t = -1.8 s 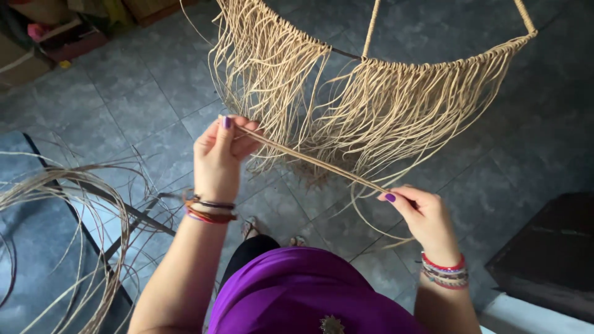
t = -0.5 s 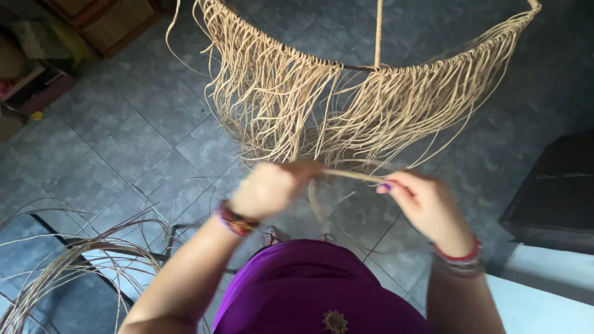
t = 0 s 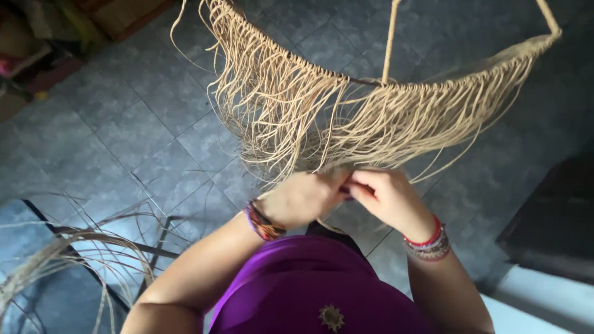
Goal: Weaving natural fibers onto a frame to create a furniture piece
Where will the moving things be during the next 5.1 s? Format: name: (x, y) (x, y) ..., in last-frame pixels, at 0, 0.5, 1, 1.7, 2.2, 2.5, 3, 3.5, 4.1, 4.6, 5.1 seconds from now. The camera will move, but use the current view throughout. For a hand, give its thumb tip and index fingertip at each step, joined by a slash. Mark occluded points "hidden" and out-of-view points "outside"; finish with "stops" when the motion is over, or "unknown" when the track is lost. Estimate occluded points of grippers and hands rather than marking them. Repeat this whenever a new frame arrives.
long tan fiber strand: (347, 184) (357, 144) (369, 134) (362, 129) (356, 48) (345, 86) (345, 91) (375, 117) (372, 104) (389, 123) (385, 118)
left hand: (345, 197)/(343, 187) (340, 164)/(336, 128) (316, 154)/(318, 147) (314, 139)/(321, 133) (370, 134)/(373, 124) (353, 120)/(342, 93) (352, 108)/(342, 102) (390, 154)/(383, 155) (363, 90)/(354, 78) (371, 129)/(362, 124) (310, 124)/(298, 104)
right hand: (351, 188)/(350, 188) (376, 144)/(370, 145) (403, 122)/(389, 128) (392, 131)/(386, 129) (404, 54)/(392, 50) (354, 80)/(350, 83) (357, 84)/(350, 85) (377, 121)/(359, 115) (380, 105)/(374, 102) (376, 115)/(369, 122) (371, 113)/(364, 120)

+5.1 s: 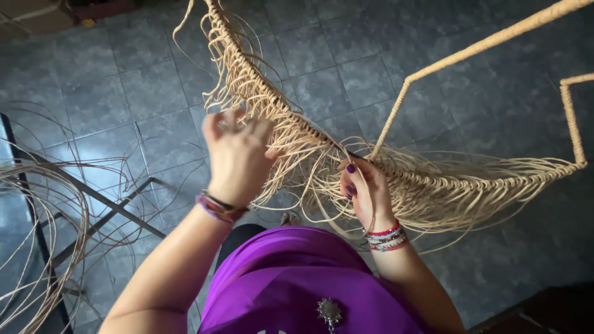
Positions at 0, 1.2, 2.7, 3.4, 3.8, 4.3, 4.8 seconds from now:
long tan fiber strand: (357, 176) (356, 169) (316, 152) (302, 148) (303, 147) (278, 159) (298, 196)
left hand: (280, 152)/(271, 128) (277, 124)/(276, 118) (347, 114)/(354, 144) (354, 92)/(342, 117) (336, 78)/(329, 102) (332, 128)/(335, 153) (279, 167)/(278, 196)
right hand: (348, 165)/(339, 168) (351, 165)/(338, 164) (347, 166)/(343, 163) (346, 190)/(340, 178) (340, 186)/(333, 174) (336, 181)/(322, 174) (315, 213)/(320, 211)

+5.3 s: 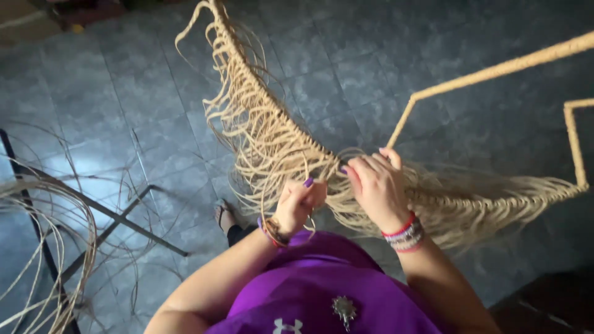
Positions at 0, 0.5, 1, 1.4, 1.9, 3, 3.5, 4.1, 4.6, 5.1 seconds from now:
long tan fiber strand: hidden hidden hidden hidden (12, 277) outside outside outside (132, 325) (193, 321)
left hand: (312, 183)/(303, 206) (314, 177)/(318, 183) (181, 225)/(185, 213) outside/(1, 324) outside outside outside outside (73, 329)/(103, 305) (73, 321)/(115, 311)
right hand: (343, 169)/(350, 168) (350, 157)/(350, 147) (215, 247)/(193, 233) (44, 333)/(16, 327) (48, 246)/(24, 242) outside outside outside/(68, 333) (164, 314)/(162, 319) (262, 312)/(254, 314)

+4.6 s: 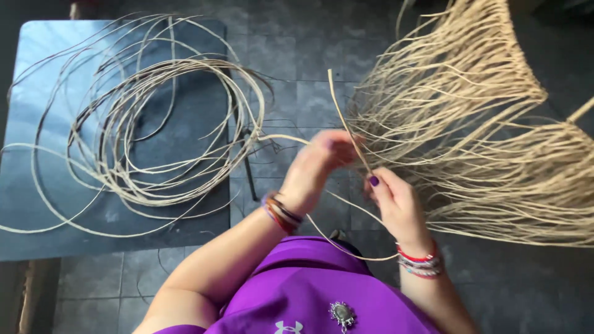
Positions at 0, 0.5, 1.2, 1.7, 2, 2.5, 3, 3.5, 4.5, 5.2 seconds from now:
long tan fiber strand: (357, 172) (404, 186) (435, 193) (441, 199) (435, 216) (432, 219) (492, 224) (536, 202) (492, 146) (511, 145)
left hand: (338, 148)/(358, 141) (346, 140)/(356, 153) (447, 197)/(443, 205) (393, 138)/(404, 156) (436, 177)/(439, 190) (435, 167)/(445, 182) (486, 235)/(537, 203) (476, 173)/(496, 138) (438, 133)/(454, 112) (483, 103)/(485, 106)
right hand: (373, 177)/(362, 184) (449, 207)/(436, 209) (442, 206)/(429, 205) (471, 215)/(454, 219) (441, 220)/(424, 235) (436, 238)/(420, 240) (488, 233)/(482, 229) (559, 219)/(552, 213) (516, 161)/(508, 159) (534, 178)/(523, 181)

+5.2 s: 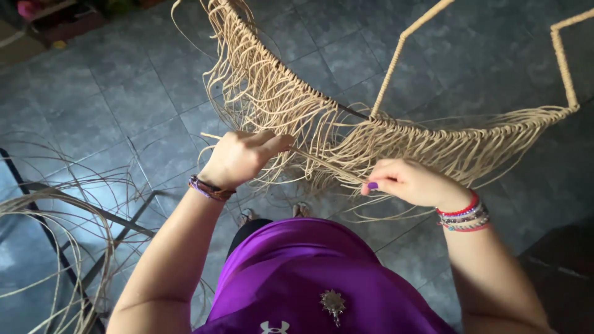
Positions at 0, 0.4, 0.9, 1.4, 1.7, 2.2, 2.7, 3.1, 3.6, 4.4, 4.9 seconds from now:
long tan fiber strand: (334, 168) (335, 153) (342, 83) (338, 123) (349, 143) (359, 131) (353, 132) (345, 108) (339, 116) (352, 148) (360, 146)
left hand: (279, 146)/(287, 142) (285, 148)/(289, 138) (348, 166)/(349, 160) (338, 129)/(333, 131) (359, 193)/(351, 193) (360, 112)/(357, 101) (348, 145)/(347, 139) (251, 130)/(242, 133) (315, 157)/(315, 161) (348, 187)/(347, 183) (377, 155)/(374, 168)
right hand: (373, 186)/(368, 190) (384, 168)/(379, 164) (391, 93)/(380, 83) (351, 116)/(350, 90) (349, 150)/(334, 147) (367, 136)/(363, 130) (359, 141)/(350, 142) (363, 140)/(358, 144) (374, 135)/(366, 137) (372, 133)/(365, 135) (371, 132)/(366, 131)

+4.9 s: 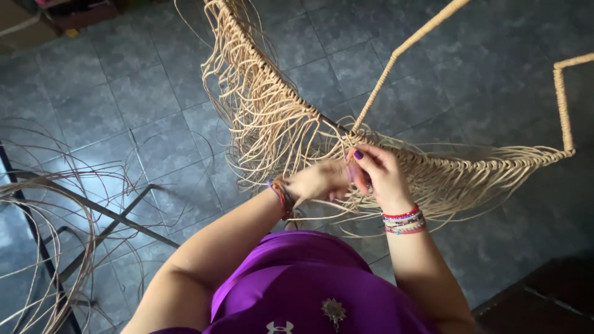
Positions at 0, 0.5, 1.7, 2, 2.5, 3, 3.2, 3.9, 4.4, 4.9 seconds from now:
long tan fiber strand: (342, 167) (334, 188) (271, 192) (244, 162) (271, 134) (257, 144) (245, 170) hidden hidden hidden
left hand: (358, 177)/(354, 190) (343, 214)/(331, 225) (305, 121)/(327, 128) (302, 64)/(300, 91) (289, 45)/(292, 70) (293, 82)/(303, 117) (287, 143)/(292, 179) (247, 203)/(268, 189) (82, 270)/(81, 256) outside
right hand: (354, 154)/(349, 152) (357, 153)/(351, 151) (324, 153)/(314, 143) (329, 165)/(325, 163) (320, 172)/(309, 173) (316, 172)/(307, 168) (294, 186)/(294, 182) (308, 152)/(302, 128) (84, 282)/(57, 280) (89, 212)/(76, 199)

